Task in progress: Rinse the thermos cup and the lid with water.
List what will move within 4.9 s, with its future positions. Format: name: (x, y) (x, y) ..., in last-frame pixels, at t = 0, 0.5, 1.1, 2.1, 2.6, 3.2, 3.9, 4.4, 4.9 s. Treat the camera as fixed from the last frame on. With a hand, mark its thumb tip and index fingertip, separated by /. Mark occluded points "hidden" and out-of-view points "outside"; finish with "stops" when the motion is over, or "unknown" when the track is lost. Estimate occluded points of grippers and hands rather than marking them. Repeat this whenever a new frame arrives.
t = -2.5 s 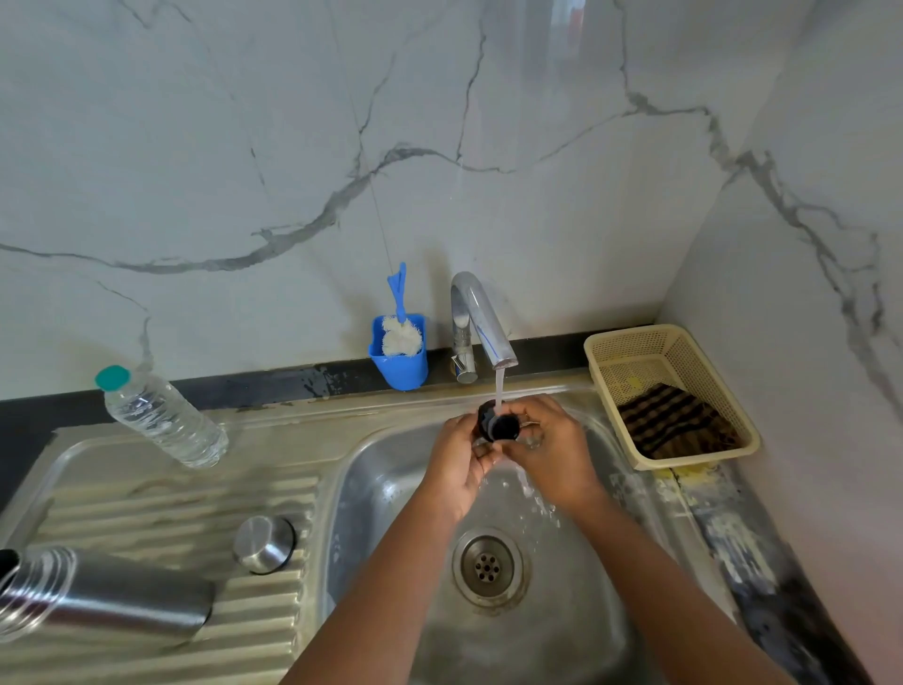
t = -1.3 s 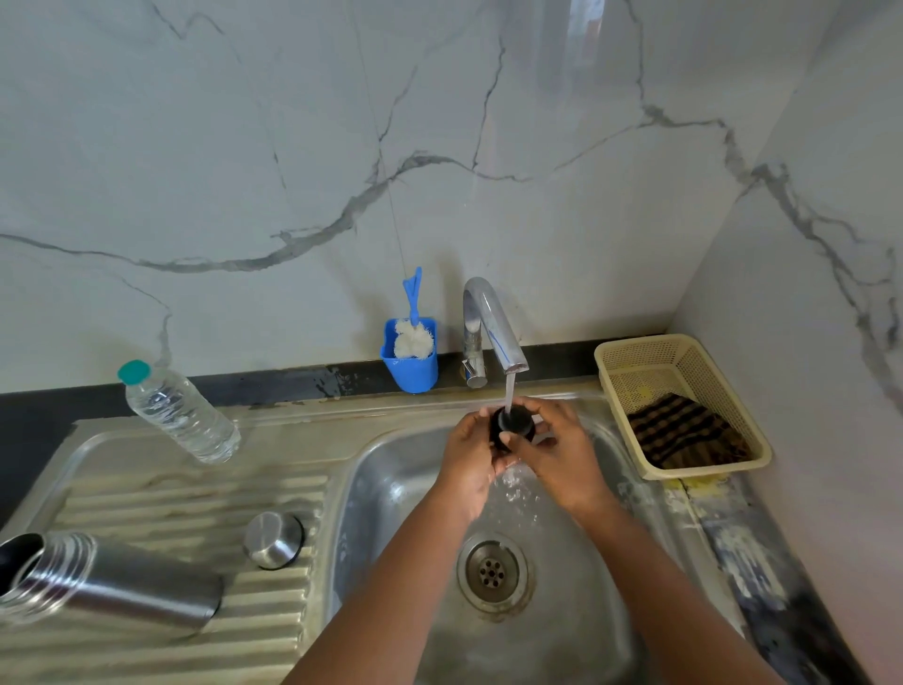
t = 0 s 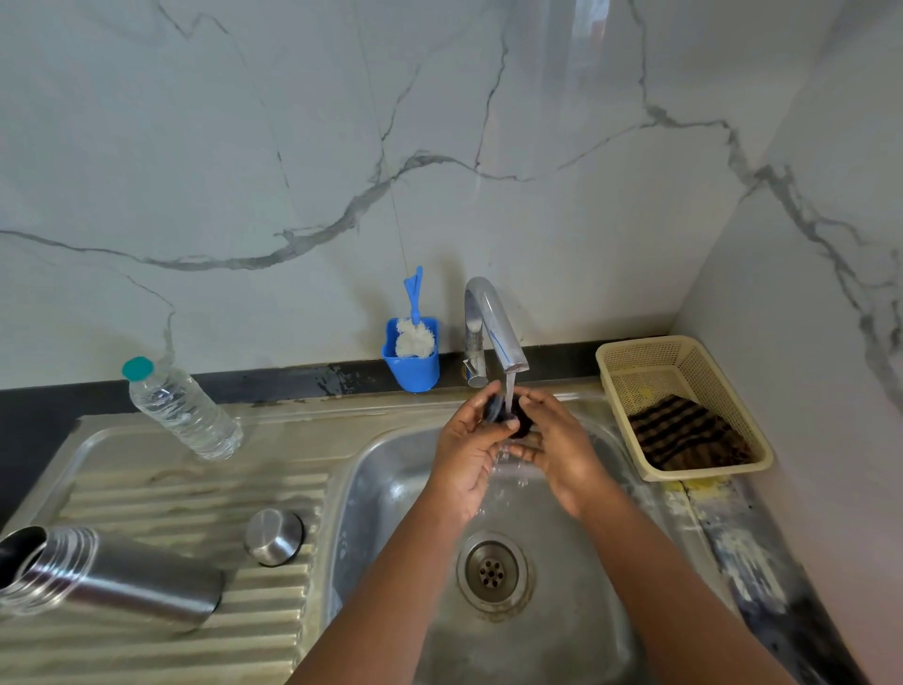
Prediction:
black thermos stopper lid: (509, 414) (509, 421) (515, 537) (220, 660) stops
small steel thermos cup: (274, 537) (274, 537) (274, 537) (274, 537) (274, 537) (281, 523) (502, 438) (519, 423) (507, 426)
left hand: (517, 433)/(503, 393) (490, 455)/(494, 410) (439, 531)/(446, 516) outside/(186, 672) (211, 645)/(221, 570) (261, 568)/(269, 512) (461, 433)/(465, 431) (513, 406)/(520, 410) (495, 398)/(504, 408)
right hand: (524, 405)/(507, 397) (493, 431)/(502, 396) (502, 553)/(499, 527) outside/(199, 618) (244, 598)/(236, 552) (279, 546)/(280, 491) (493, 444)/(515, 436) (490, 452)/(523, 413) (498, 451)/(511, 408)

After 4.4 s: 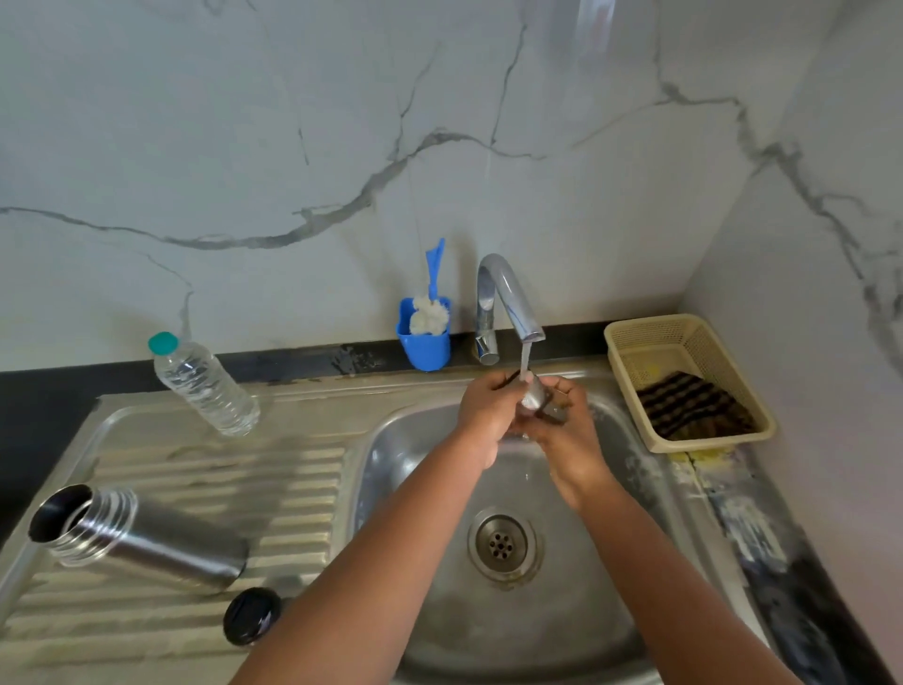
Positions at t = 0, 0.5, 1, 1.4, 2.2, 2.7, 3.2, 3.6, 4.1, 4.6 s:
small steel thermos cup: (532, 395) (520, 399) (531, 391) (528, 392) (525, 388) (529, 389) (517, 379) (509, 387) (525, 385) (524, 394)
left hand: (527, 378)/(533, 383) (509, 372)/(517, 381) (510, 377)/(524, 392) (532, 373)/(538, 381) (512, 374)/(526, 392) (524, 366)/(531, 374) (543, 398)/(520, 349) (521, 384)/(508, 361) (538, 416)/(520, 361) (546, 419)/(508, 373)
right hand: (505, 421)/(536, 386) (512, 421)/(525, 380) (535, 385)/(543, 383) (539, 416)/(534, 373) (512, 404)/(533, 358) (513, 379)/(537, 378) (505, 416)/(518, 360) (521, 378)/(514, 373) (552, 372)/(521, 382) (516, 410)/(539, 360)

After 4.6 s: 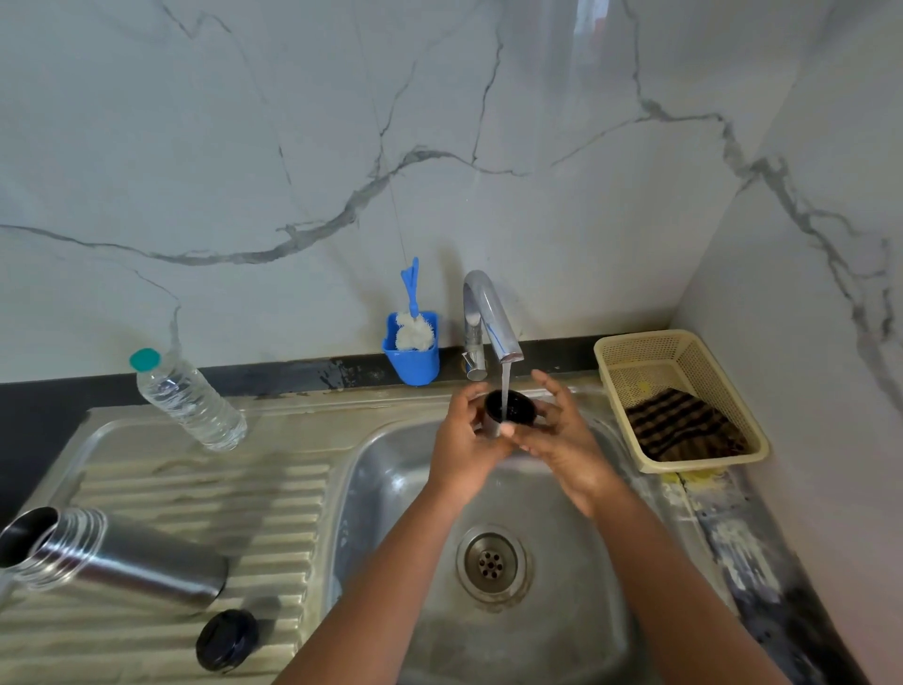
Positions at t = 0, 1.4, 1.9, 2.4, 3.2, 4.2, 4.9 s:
small steel thermos cup: (508, 412) (498, 426) (504, 402) (487, 515) (396, 510) (272, 549) (272, 549)
left hand: (529, 439)/(491, 390) (522, 450)/(493, 409) (517, 446)/(489, 393) (467, 549)/(471, 541) (342, 552)/(346, 535) (248, 562)/(254, 538) (460, 431)/(455, 398)
right hand: (497, 431)/(523, 378) (483, 412)/(508, 411) (491, 432)/(510, 385) (470, 495)/(478, 495) (386, 538)/(396, 481) (288, 550)/(284, 501) (489, 394)/(494, 384)

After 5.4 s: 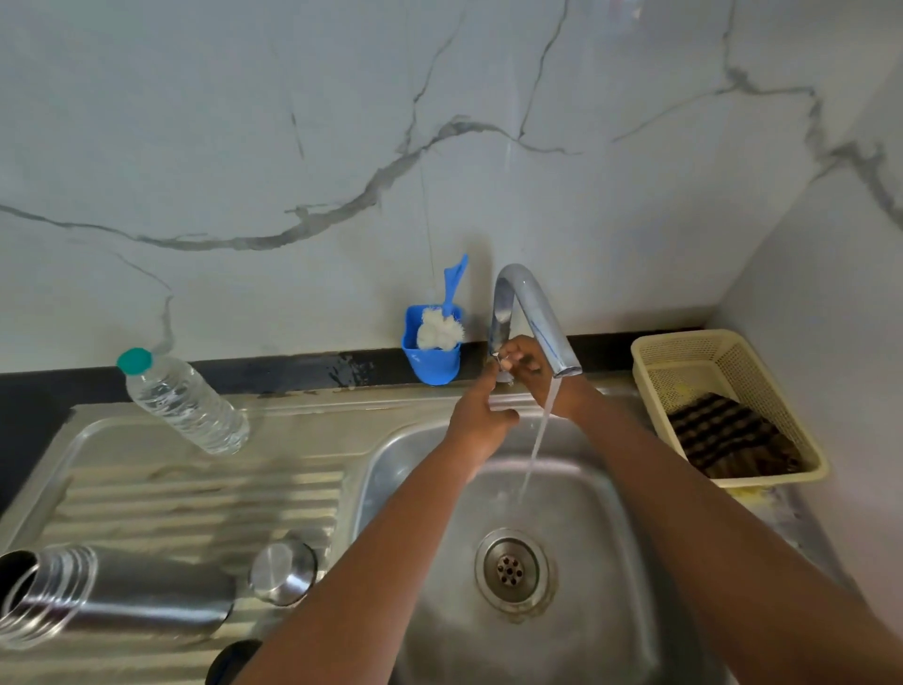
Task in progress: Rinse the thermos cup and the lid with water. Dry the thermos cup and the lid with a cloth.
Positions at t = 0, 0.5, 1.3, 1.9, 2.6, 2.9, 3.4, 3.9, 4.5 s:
brown and black checked cloth: (734, 438) (734, 438) (734, 438) (716, 437) (725, 389) (635, 446) (447, 576) (387, 633) (399, 628)
left hand: (518, 417)/(502, 354) (508, 422)/(514, 383) (526, 593)/(545, 547) (717, 499)/(719, 431) (739, 472)/(702, 421) (561, 421)/(613, 446) (425, 583)/(433, 544) outside/(376, 578) (160, 634)/(132, 554)
right hand: (502, 363)/(509, 370) (531, 395)/(533, 382) (573, 606)/(557, 570) (747, 408)/(735, 382) (747, 397)/(749, 375) (692, 461)/(682, 444) (491, 619)/(499, 543) (392, 677)/(402, 627) (375, 638)/(387, 594)

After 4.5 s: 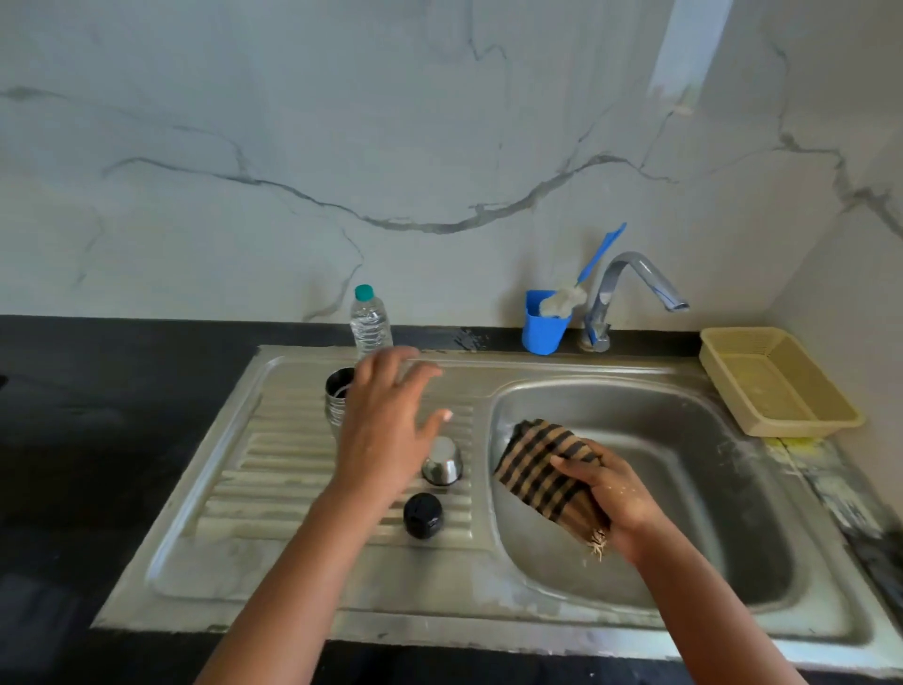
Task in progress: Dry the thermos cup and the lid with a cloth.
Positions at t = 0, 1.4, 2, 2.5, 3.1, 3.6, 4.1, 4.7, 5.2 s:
steel thermos flask: (353, 424) (543, 400) (568, 391) (579, 394) (585, 415) (603, 435) (577, 410) (592, 394) (603, 416)
brown and black checked cloth: (553, 477) (544, 397) (583, 396) (632, 401) (653, 379) (670, 402) (665, 379) (703, 371) (706, 395)
left hand: (448, 413)/(436, 364) (482, 396)/(491, 407) (516, 389)/(516, 405) (536, 392)/(532, 403) (570, 428)/(555, 392) (593, 471)/(563, 366) (574, 425)/(538, 394) (549, 393)/(550, 404) (569, 408)/(561, 419)
right hand: (551, 464)/(550, 447) (540, 418)/(527, 393) (571, 420)/(558, 396) (633, 418)/(622, 398) (671, 405)/(645, 377) (696, 429)/(667, 390) (692, 411)/(661, 375) (734, 405)/(704, 366) (718, 432)/(704, 383)

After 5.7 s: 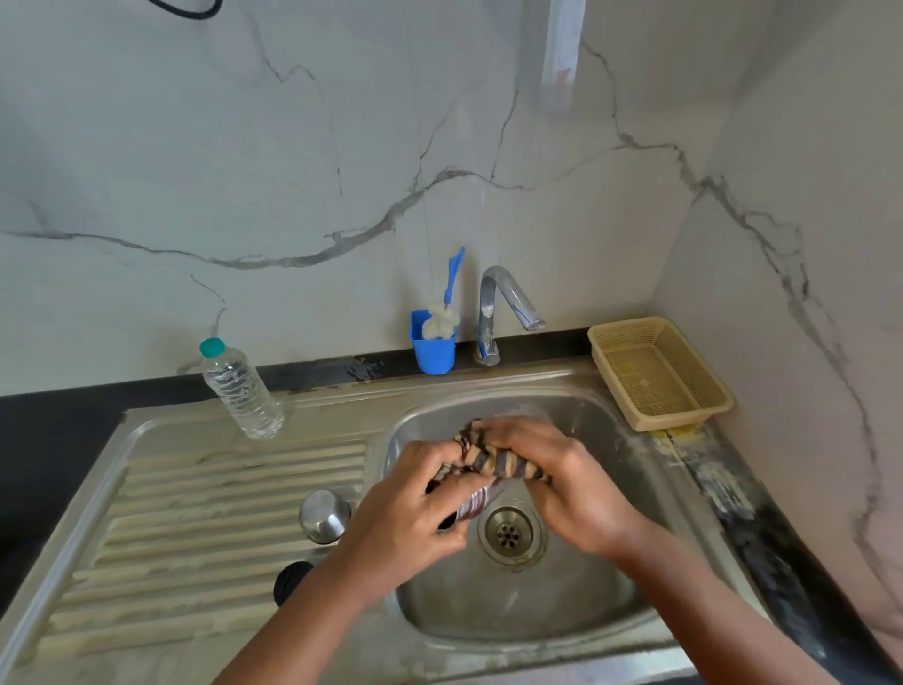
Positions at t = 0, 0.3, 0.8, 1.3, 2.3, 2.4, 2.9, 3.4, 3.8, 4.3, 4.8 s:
steel thermos flask: (480, 477) (497, 461) (509, 458) (501, 455) (520, 451) (534, 453) (531, 462) (536, 486) (517, 482) (491, 492) (482, 468)
brown and black checked cloth: (497, 453) (533, 421) (521, 432) (492, 469) (520, 460) (528, 460) (541, 462) (556, 467) (504, 477) (484, 477) (526, 447)
left hand: (461, 509)/(484, 469) (454, 508)/(496, 502) (500, 519)/(475, 410) (499, 521)/(462, 462) (484, 498)/(489, 492) (497, 508)/(498, 493) (518, 529)/(484, 451) (502, 554)/(506, 455) (458, 468)/(469, 468) (489, 496)/(475, 490) (417, 467)/(411, 461)
right hand: (535, 463)/(481, 436) (548, 453)/(510, 396) (509, 494)/(503, 406) (507, 491)/(473, 449) (497, 545)/(475, 483) (513, 537)/(489, 477) (491, 553)/(476, 466) (552, 526)/(535, 437) (511, 506)/(497, 429) (492, 541)/(454, 449) (521, 510)/(498, 410)

